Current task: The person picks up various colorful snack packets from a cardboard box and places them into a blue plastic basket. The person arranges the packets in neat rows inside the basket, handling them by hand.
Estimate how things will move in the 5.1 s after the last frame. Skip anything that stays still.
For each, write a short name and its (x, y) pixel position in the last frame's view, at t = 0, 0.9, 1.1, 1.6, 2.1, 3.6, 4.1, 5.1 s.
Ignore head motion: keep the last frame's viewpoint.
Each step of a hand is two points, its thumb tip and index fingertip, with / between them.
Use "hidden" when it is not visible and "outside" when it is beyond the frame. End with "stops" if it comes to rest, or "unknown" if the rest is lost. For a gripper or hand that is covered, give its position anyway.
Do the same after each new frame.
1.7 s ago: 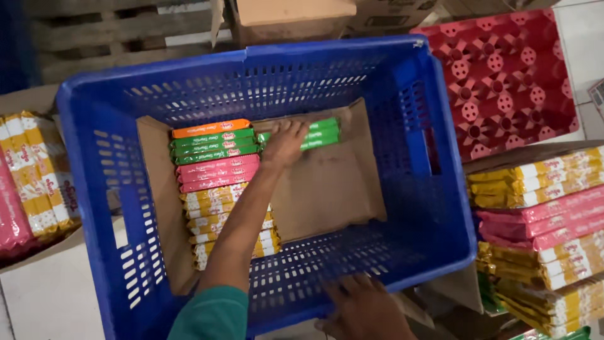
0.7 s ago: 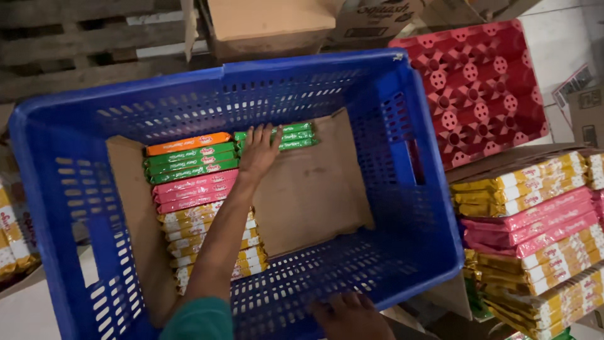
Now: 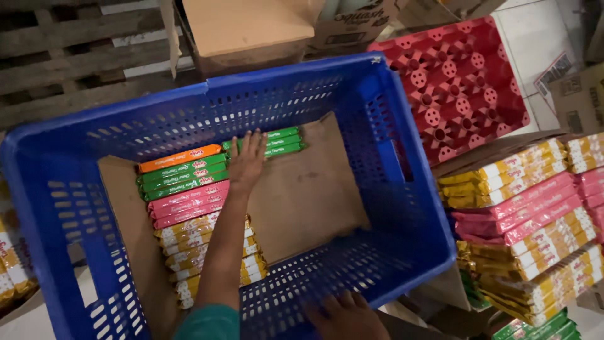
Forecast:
bunch of yellow-white wafer packets: (552, 283) (552, 283) (552, 283) (561, 302) (571, 324) (288, 167) (271, 168) (269, 165)
left hand: (265, 158)/(265, 134) (403, 308)/(405, 272) (398, 311)/(433, 295) (391, 318)/(426, 294) (388, 315)/(423, 292) (285, 184)/(289, 153) (274, 184)/(270, 155) (280, 179)/(266, 150)
right hand: (315, 328)/(303, 302) outside/(474, 304) outside/(578, 326) (539, 296)/(554, 290) (566, 322)/outside (346, 300)/(336, 262) (353, 299)/(343, 261) (343, 309)/(334, 271)

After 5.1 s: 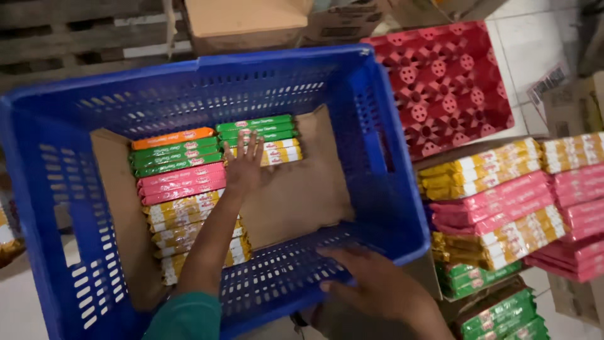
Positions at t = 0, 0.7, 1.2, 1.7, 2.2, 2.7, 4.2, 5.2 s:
bunch of yellow-white wafer packets: (510, 238) (510, 238) (510, 238) (503, 259) (510, 267) (544, 278) (264, 177) (261, 174)
left hand: (275, 168)/(262, 138) (374, 265)/(388, 243) (366, 294)/(377, 257) (373, 302)/(381, 266) (377, 299)/(378, 269) (379, 299)/(377, 271) (269, 189)/(273, 165) (268, 186)/(267, 162)
right hand: (325, 286)/(318, 251) (450, 251)/(460, 232) (514, 250)/(537, 240) (517, 269)/(543, 244) (510, 258)/(542, 256) (569, 301)/(597, 287) (379, 222)/(397, 193) (365, 238)/(377, 204)

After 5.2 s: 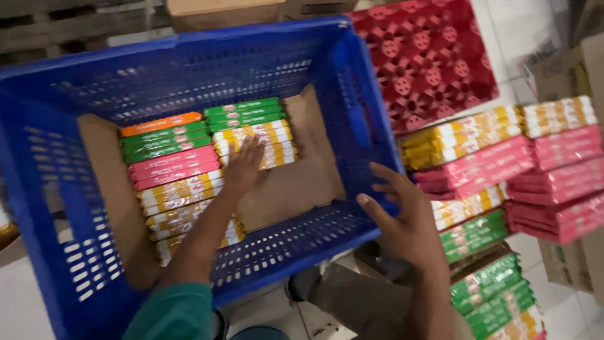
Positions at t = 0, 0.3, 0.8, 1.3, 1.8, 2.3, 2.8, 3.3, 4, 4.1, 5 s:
bunch of pink wafer packets: (479, 168) (479, 168) (479, 168) (492, 190) (481, 197) (510, 201) (362, 239) (299, 184) (271, 178) (276, 180) (264, 174)
left hand: (265, 168)/(264, 143) (264, 174)/(262, 145) (370, 254)/(385, 222) (365, 255)/(379, 221) (368, 258)/(370, 224) (356, 221)/(365, 207) (354, 290)/(399, 197) (294, 207)/(298, 169) (274, 194)/(271, 169) (277, 196)/(276, 170) (257, 192)/(268, 166)
right hand: (360, 200)/(371, 167) (387, 216)/(401, 179) (454, 195)/(478, 173) (475, 197)/(484, 208) (496, 202)/(521, 217) (525, 239)/(534, 206) (368, 281)/(408, 194) (364, 213)/(403, 158) (340, 211)/(344, 175) (338, 210)/(342, 176) (328, 226)/(328, 190)

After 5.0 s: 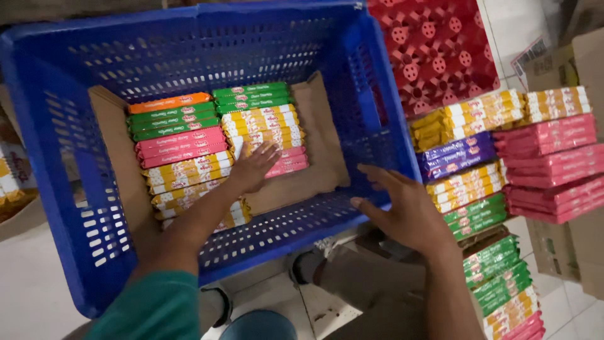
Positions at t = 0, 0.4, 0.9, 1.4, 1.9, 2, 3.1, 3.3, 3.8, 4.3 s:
bunch of yellow-white wafer packets: (470, 118) (470, 118) (470, 118) (473, 125) (460, 130) (459, 129) (384, 197) (366, 208) (326, 170) (288, 182)
left hand: (267, 180)/(279, 154) (268, 180)/(274, 159) (367, 221)/(367, 202) (369, 223)/(361, 213) (369, 223)/(360, 208) (369, 222)/(359, 207) (365, 195)/(390, 126) (339, 220)/(361, 155) (318, 194)/(309, 152) (288, 199)/(281, 174)
right hand: (358, 202)/(358, 167) (427, 216)/(427, 175) (446, 155)/(480, 128) (469, 113)/(478, 104) (458, 118)/(497, 112) (457, 117)/(497, 111) (409, 243)/(450, 128) (387, 244)/(403, 123) (402, 143)/(417, 111) (373, 153)/(380, 128)

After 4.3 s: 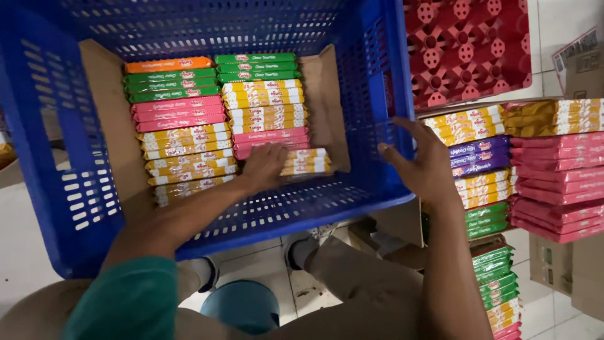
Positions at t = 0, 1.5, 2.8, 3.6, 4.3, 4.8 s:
bunch of pink wafer packets: (563, 216) (563, 216) (581, 219) (541, 272) (208, 113) (177, 125)
left hand: (289, 180)/(284, 153) (287, 169)/(295, 150) (393, 222)/(428, 201) (425, 208)/(431, 182) (219, 130)/(194, 100) (183, 130)/(162, 106)
right hand: (380, 148)/(392, 120) (404, 150)/(415, 124) (600, 220)/outside (542, 317)/(598, 249) (333, 206)/(341, 173) (337, 195)/(347, 181)

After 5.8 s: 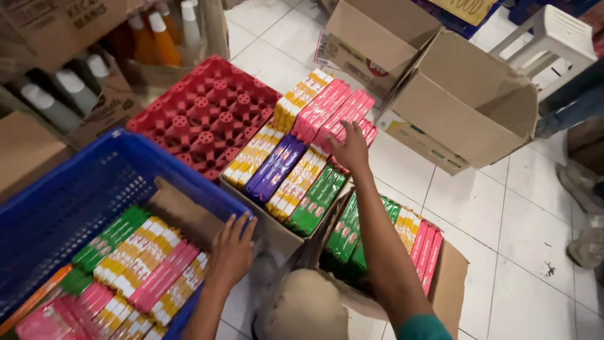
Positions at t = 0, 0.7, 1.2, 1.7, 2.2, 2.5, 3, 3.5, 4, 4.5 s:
bunch of pink wafer packets: (343, 120) (353, 131) (348, 136) (230, 194) (114, 250) (95, 292) (90, 299) (100, 279) stops
bunch of pink wafer packets: (321, 110) (321, 110) (321, 110) (321, 110) (321, 110) (321, 110) (321, 110) (321, 110) (322, 108) (334, 125)
left hand: (250, 245)/(254, 219) (251, 246)/(251, 220) (251, 246)/(249, 218) (226, 209)/(222, 208) (119, 249)/(116, 239) (114, 285)/(86, 292) (136, 292)/(106, 275) (250, 247)/(254, 214) (249, 250)/(250, 214) (244, 248)/(248, 214)
right hand: (329, 136)/(341, 121) (351, 129)/(379, 127) (349, 147)/(357, 126) (244, 212)/(253, 148) (151, 257)/(136, 215) (170, 261)/(152, 235) (187, 239)/(169, 220) (265, 170)/(271, 156) (301, 129)/(309, 113) (329, 121)/(362, 126)

